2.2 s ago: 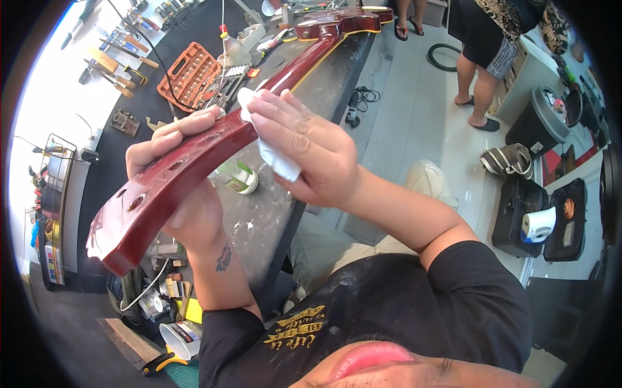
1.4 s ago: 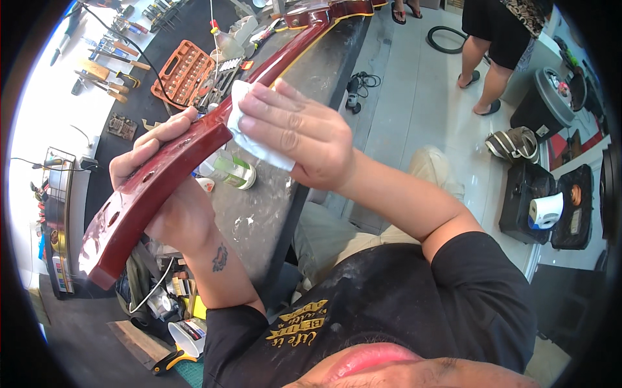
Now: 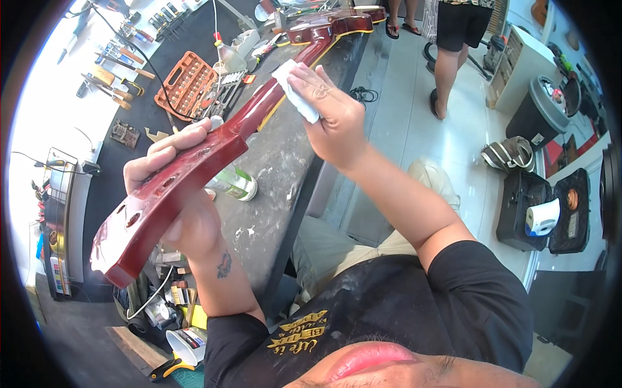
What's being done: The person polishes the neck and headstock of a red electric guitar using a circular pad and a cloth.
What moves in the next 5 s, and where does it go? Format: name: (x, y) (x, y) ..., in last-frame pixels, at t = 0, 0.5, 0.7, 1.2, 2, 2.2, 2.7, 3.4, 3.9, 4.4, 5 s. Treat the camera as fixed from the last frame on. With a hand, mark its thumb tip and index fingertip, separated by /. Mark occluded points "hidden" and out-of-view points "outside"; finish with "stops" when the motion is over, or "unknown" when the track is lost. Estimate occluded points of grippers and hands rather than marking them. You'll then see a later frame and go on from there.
red electric guitar: (262, 103) (283, 78) (284, 75) (244, 101) (257, 84) (222, 121) (233, 119) (281, 166) (282, 170) (280, 164) (279, 171)
white folded cloth: (295, 91) (259, 130) (261, 123) (272, 89) (238, 127) (250, 109) (320, 89) (342, 88) (284, 91) (278, 87) (278, 87)
left hand: (163, 190)/(169, 149) (175, 192)/(169, 155) (159, 197)/(162, 154) (142, 210)/(152, 141) (129, 241)/(143, 150) (131, 242)/(144, 145) (142, 200)/(156, 147) (268, 253)/(252, 225) (281, 255)/(263, 232) (288, 256)/(267, 233) (289, 257)/(263, 234)
right hand: (304, 101)/(287, 79) (266, 140)/(251, 117) (271, 121)/(258, 101) (280, 102)/(270, 80) (255, 139)/(231, 110) (259, 130)/(233, 101) (332, 98)/(319, 83) (348, 77)/(337, 72) (273, 86)/(276, 76) (254, 73)/(260, 70) (238, 129)/(236, 123)

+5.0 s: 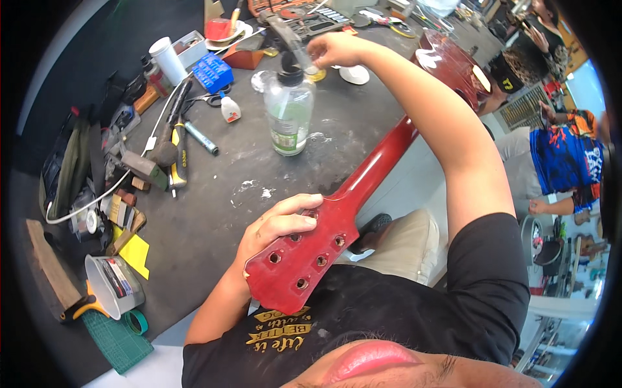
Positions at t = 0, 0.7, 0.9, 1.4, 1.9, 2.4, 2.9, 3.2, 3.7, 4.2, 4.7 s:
red electric guitar: (377, 167) (356, 171) (358, 169) (368, 163) (382, 146) (388, 152) (387, 156) (369, 162) (362, 166) (384, 160) (390, 144)
yellow round backing pad: (317, 74) (317, 74) (317, 74) (317, 74) (317, 74) (326, 64) (353, 58) (347, 61) (336, 68) (324, 76) (324, 76)
silver-gray round pad: (260, 81) (260, 79) (273, 68) (289, 63) (302, 59) (313, 57) stops
left hand: (317, 259)/(312, 223) (320, 259)/(322, 227) (320, 260)/(323, 225) (319, 261)/(323, 227) (311, 258)/(314, 228) (315, 266)/(314, 235) (316, 263)/(317, 231) (315, 261)/(320, 225) (322, 259)/(324, 225) (316, 257)/(317, 225) (308, 250)/(297, 219)
right hand: (309, 65)/(308, 56) (286, 88)/(267, 64) (295, 81)/(287, 64) (301, 32)/(310, 43) (370, 40)/(376, 30) (335, 57)/(334, 48) (341, 42)/(342, 46) (331, 48)/(331, 44) (400, 78)/(398, 72) (423, 149)/(419, 139) (421, 241)/(419, 238)

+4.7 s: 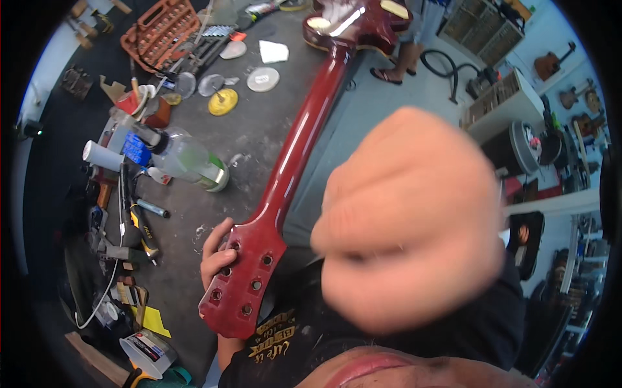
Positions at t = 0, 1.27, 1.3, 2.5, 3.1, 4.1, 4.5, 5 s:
red electric guitar: (303, 136) (313, 116) (315, 119) (316, 132) (286, 175) (287, 151) (291, 149) (294, 151)
clear spray bottle with green label: (190, 161) (190, 161) (190, 161) (190, 161) (197, 166) (367, 239) (347, 242) (386, 173)
white round sanding disc: hidden hidden hidden (370, 104) hidden (281, 124) stops
left hand: (263, 270)/(238, 249) (255, 237)/(273, 214) (259, 237)/(277, 217) (273, 248)/(278, 206) (260, 210)/(272, 190) (278, 232)/(248, 167) (278, 232)/(248, 169) (266, 220)/(256, 169)
right hand: (332, 247)/(320, 248) (306, 3)/outside (306, 4)/outside (375, 110)/(381, 108) (166, 135)/(158, 98) (359, 210)/(346, 199) (329, 240)/(314, 228) (392, 108)/(380, 89)

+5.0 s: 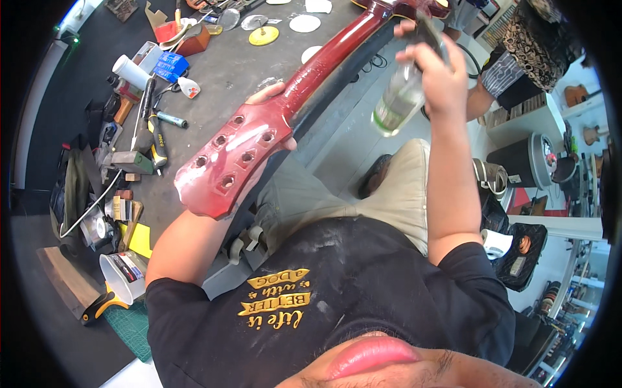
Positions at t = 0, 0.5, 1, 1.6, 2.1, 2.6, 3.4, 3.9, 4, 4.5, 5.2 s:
red electric guitar: (319, 68) (301, 80) (310, 65) (310, 69) (303, 68) (304, 81) (308, 76) (308, 79) (308, 98) (298, 104) (316, 72)
clear spray bottle with green label: (402, 95) (189, 41) (153, 90) (153, 90) (153, 90) (153, 90) (153, 90) (168, 87) (179, 86) outside (363, 168)
white round sanding disc: (311, 54) (311, 54) (311, 54) (316, 53) (367, 68) (270, 68) stops
small white glue bottle: (189, 87) (189, 87) (189, 87) (189, 87) (189, 87) (189, 87) (209, 47) (206, 47) stops
left hand: (282, 124)/(279, 85) (301, 145)/(284, 87) (277, 124)/(290, 88) (285, 124)/(294, 89) (272, 129)/(291, 89) (286, 119)/(294, 87) (295, 118)/(306, 90) (298, 120)/(304, 89) (305, 128)/(309, 93) (283, 122)/(292, 91) (270, 131)/(284, 94)
right hand: (410, 46)/(401, 30) outside (298, 17)/(294, 14) (322, 50)/(320, 36) (386, 59)/(376, 48) (233, 59)/(218, 61) (208, 39)/(209, 31) (147, 85)/(146, 51) (150, 90)/(149, 54) outside (349, 149)/(327, 130)

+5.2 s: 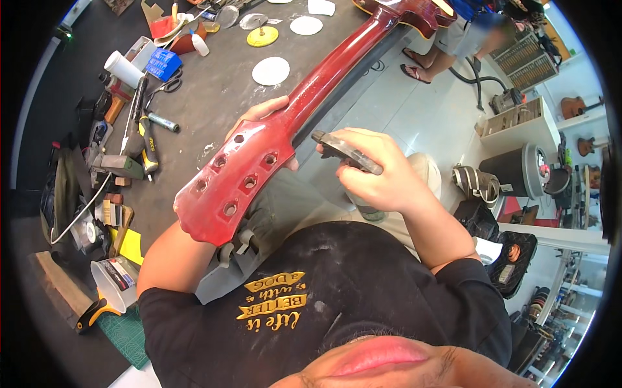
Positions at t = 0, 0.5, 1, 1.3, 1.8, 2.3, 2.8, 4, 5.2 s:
red electric guitar: (321, 82) (322, 81) (323, 80) (322, 81) (328, 75) (303, 84) (315, 82) (329, 73) (331, 76)
clear spray bottle with green label: (362, 184) (361, 171) (356, 191) (372, 177) outside (199, 43) (209, 36) stops
white round sanding disc: (270, 71) (270, 71) (270, 71) (270, 71) (270, 71) (270, 71) (285, 54) (311, 107) (303, 118)
left hand: (270, 145)/(284, 103) (264, 144)/(287, 100) (264, 147)/(285, 101) (274, 150)/(286, 100) (288, 143)/(293, 98) (285, 141)/(293, 102) (280, 125)/(300, 103) (276, 144)/(279, 99) (279, 143)/(275, 99)
right hand: (350, 166)/(328, 145) (353, 139)/(338, 128) (345, 165)/(326, 149) (366, 153)/(346, 140) unknown

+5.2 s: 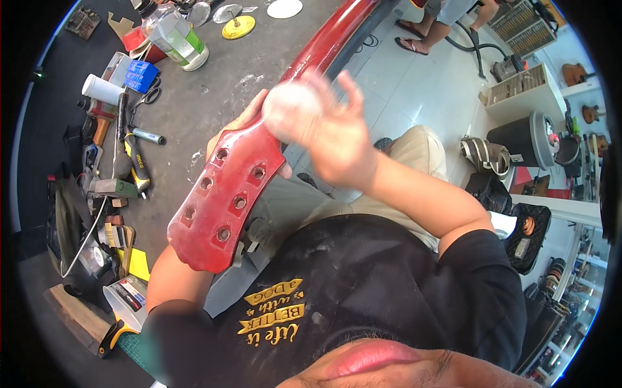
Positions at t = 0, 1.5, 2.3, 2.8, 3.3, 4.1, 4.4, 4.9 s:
red electric guitar: (316, 58) (338, 22) hidden outside outside outside outside outside
white round sanding disc: (290, 110) (293, 82) outside hidden hidden hidden outside hidden
left hand: (268, 140)/(259, 92) (284, 143)/(257, 68) unknown
right hand: (318, 121)/(288, 107) (312, 95)/(286, 67) (386, 9)/outside (385, 22)/outside (384, 6)/outside (381, 19)/outside (383, 20)/outside (394, 13)/outside

